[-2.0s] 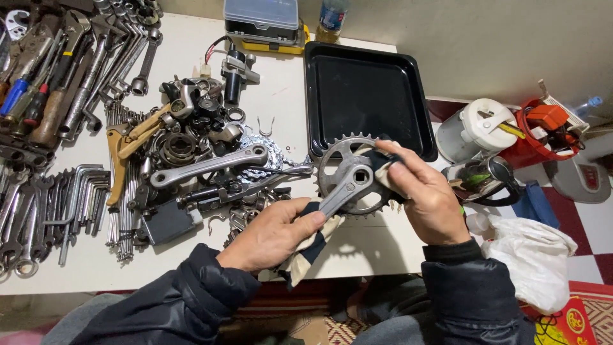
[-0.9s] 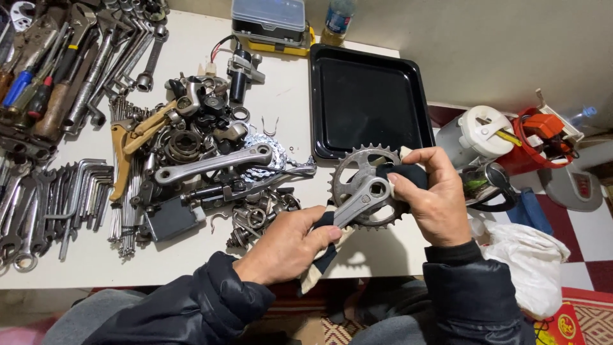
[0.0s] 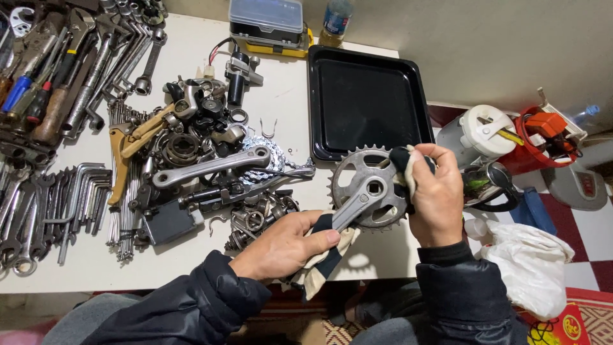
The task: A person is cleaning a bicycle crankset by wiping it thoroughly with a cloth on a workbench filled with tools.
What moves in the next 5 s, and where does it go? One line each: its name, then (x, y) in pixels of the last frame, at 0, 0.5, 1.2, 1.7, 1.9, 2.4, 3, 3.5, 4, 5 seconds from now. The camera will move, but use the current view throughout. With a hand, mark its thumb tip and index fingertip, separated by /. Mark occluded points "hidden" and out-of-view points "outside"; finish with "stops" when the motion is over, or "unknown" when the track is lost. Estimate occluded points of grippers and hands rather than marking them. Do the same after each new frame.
silver bicycle crankset with chainring: (374, 188) (371, 181) (368, 189) (365, 203) (369, 198) (369, 194) (364, 186) (370, 185) (368, 188) (343, 149)
left hand: (341, 231)/(338, 240) (335, 226)/(344, 223) (329, 231)/(331, 240) (323, 238)/(319, 247) (325, 232)/(329, 231) (327, 233)/(327, 233) (325, 226)/(330, 230) (330, 227)/(338, 225) (327, 226)/(334, 226) (325, 201)/(324, 212)
right hand: (414, 153)/(418, 148) (390, 165)/(403, 139) (393, 155)/(396, 165) (381, 168)/(381, 145) (393, 154)/(400, 144) (405, 146)/(417, 135) (412, 148)/(408, 137) (405, 148)/(406, 148) (401, 160)/(406, 154) (401, 159)/(400, 150)

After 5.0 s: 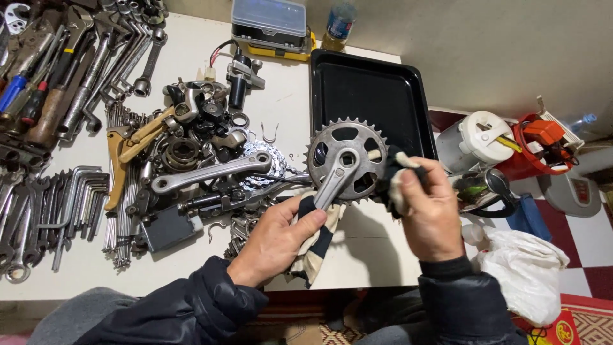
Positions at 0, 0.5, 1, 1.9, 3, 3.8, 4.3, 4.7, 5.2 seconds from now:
silver bicycle crankset with chainring: (348, 159) (359, 172) (361, 173) (355, 168) (345, 162) (352, 167) (353, 170) (353, 172) (360, 180)
black and cream striped cloth: (398, 178) (389, 182) (389, 186) (395, 179) (398, 175) (383, 178) (387, 179) (386, 180) (393, 181)
left hand: (329, 211)/(328, 222) (339, 229)/(351, 208) (340, 229)/(350, 206) (335, 226)/(347, 213) (328, 220)/(338, 219) (332, 222)/(343, 209) (333, 225)/(343, 211) (332, 226)/(342, 214) (336, 232)/(348, 219)
right hand: (406, 170)/(405, 160) (377, 169)/(390, 171) (375, 179)/(386, 176) (405, 154)/(410, 157) (414, 157)/(415, 144) (367, 184)/(375, 162) (374, 180)/(375, 170) (373, 176)/(375, 169) (377, 177)/(405, 167)

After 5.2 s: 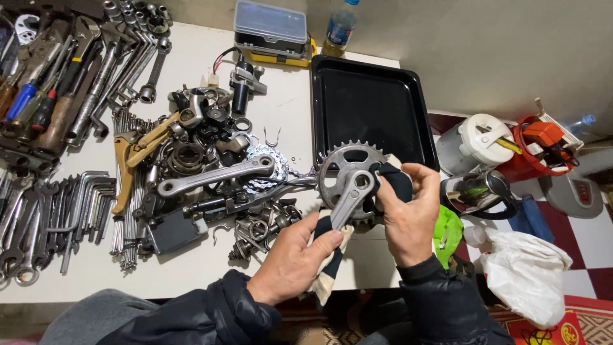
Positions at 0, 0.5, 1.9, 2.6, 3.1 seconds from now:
silver bicycle crankset with chainring: (361, 181) (368, 187) (366, 183) (374, 179) (383, 172)
black and cream striped cloth: (394, 181) (395, 175) (402, 183) (409, 178) (413, 174)
left hand: (339, 232)/(350, 219) (342, 239)/(351, 226) (342, 235)/(353, 227) (333, 239)/(324, 261) (342, 244)/(348, 231)
right hand: (377, 178)/(405, 168) (378, 169)/(395, 163) (392, 181)/(404, 164) (394, 179)/(408, 166) (407, 169)/(413, 159)

